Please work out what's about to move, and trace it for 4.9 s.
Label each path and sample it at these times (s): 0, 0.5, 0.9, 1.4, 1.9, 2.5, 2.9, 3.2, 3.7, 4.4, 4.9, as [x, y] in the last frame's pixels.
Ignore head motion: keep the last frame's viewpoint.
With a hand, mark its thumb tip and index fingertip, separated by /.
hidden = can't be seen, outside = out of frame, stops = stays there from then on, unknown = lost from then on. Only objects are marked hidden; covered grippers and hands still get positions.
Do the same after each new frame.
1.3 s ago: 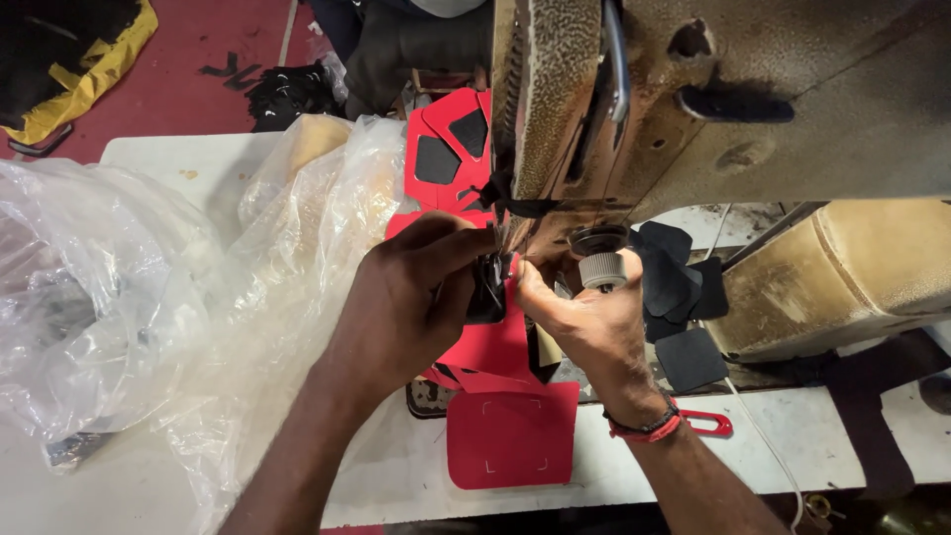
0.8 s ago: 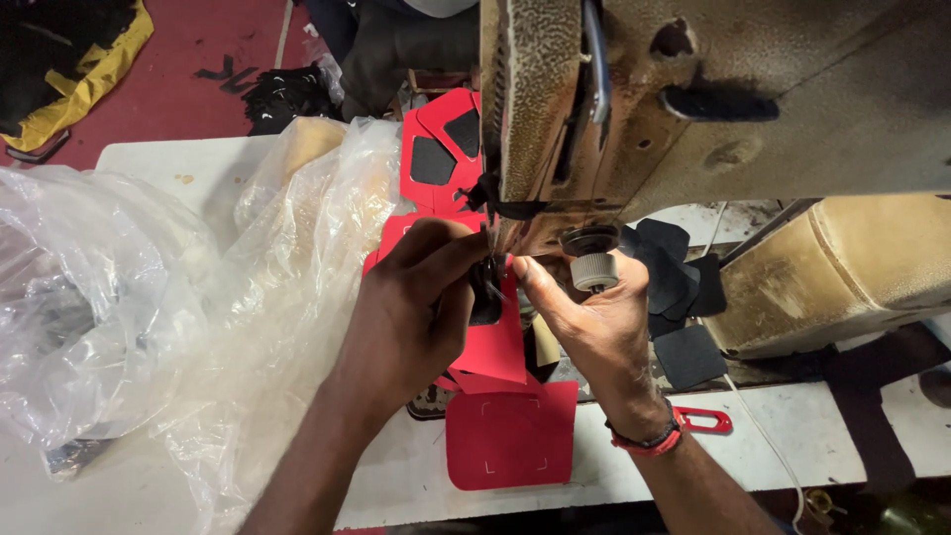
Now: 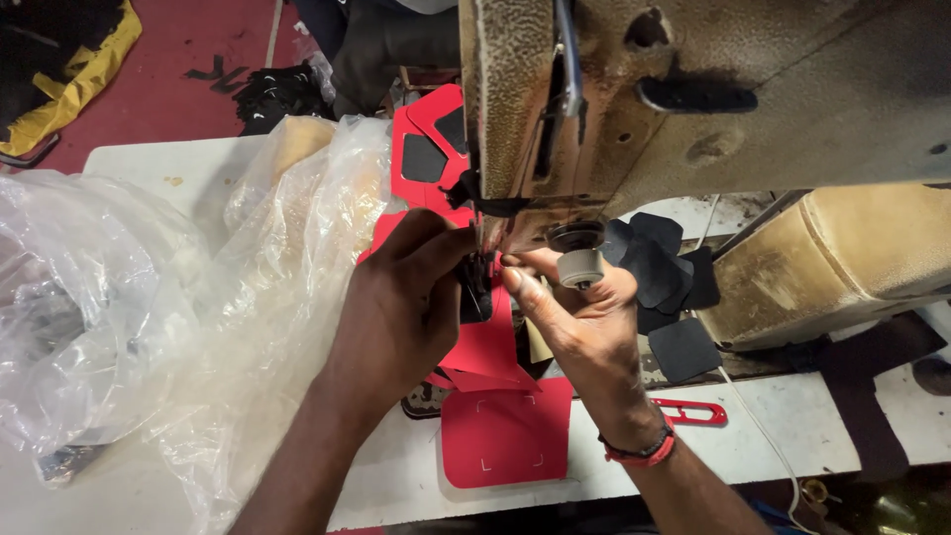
thin white sewing thread: [475, 297] [476, 296] [481, 296] [488, 291] [490, 271] [489, 275] [490, 263] [491, 262] [490, 268] [485, 290] [520, 360]
left hand: [445, 285]/[482, 247] [451, 275]/[475, 252] [451, 279]/[478, 255] [460, 271]/[486, 247] [455, 273]/[480, 252] [406, 285]/[434, 230] [437, 305]/[453, 272] [443, 286]/[464, 262] [487, 269]/[481, 257] [488, 312]/[491, 312] [539, 438]/[551, 422]
right hand: [512, 283]/[515, 259] [522, 288]/[513, 275] [517, 260]/[517, 257] [518, 254]/[523, 254] [510, 261]/[514, 248] [508, 271]/[532, 263] [513, 280]/[524, 265] [519, 283]/[499, 271] [512, 312]/[493, 260] [523, 306]/[501, 262] [539, 354]/[507, 349]

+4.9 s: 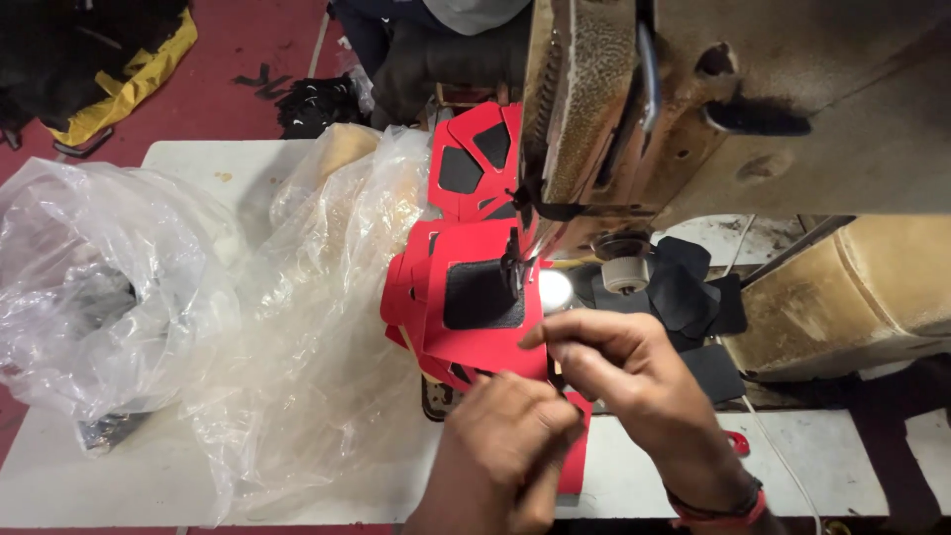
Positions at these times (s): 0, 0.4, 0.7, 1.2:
thin white sewing thread: [547, 357] [553, 337] [552, 354] [552, 382]
left hand: [561, 433]/[575, 417] [595, 385]/[551, 287] [605, 428]/[612, 377] [558, 458]/[570, 448]
right hand: [564, 353]/[533, 346] [568, 380]/[562, 355] [571, 441]/[575, 431] [663, 445]/[660, 400]

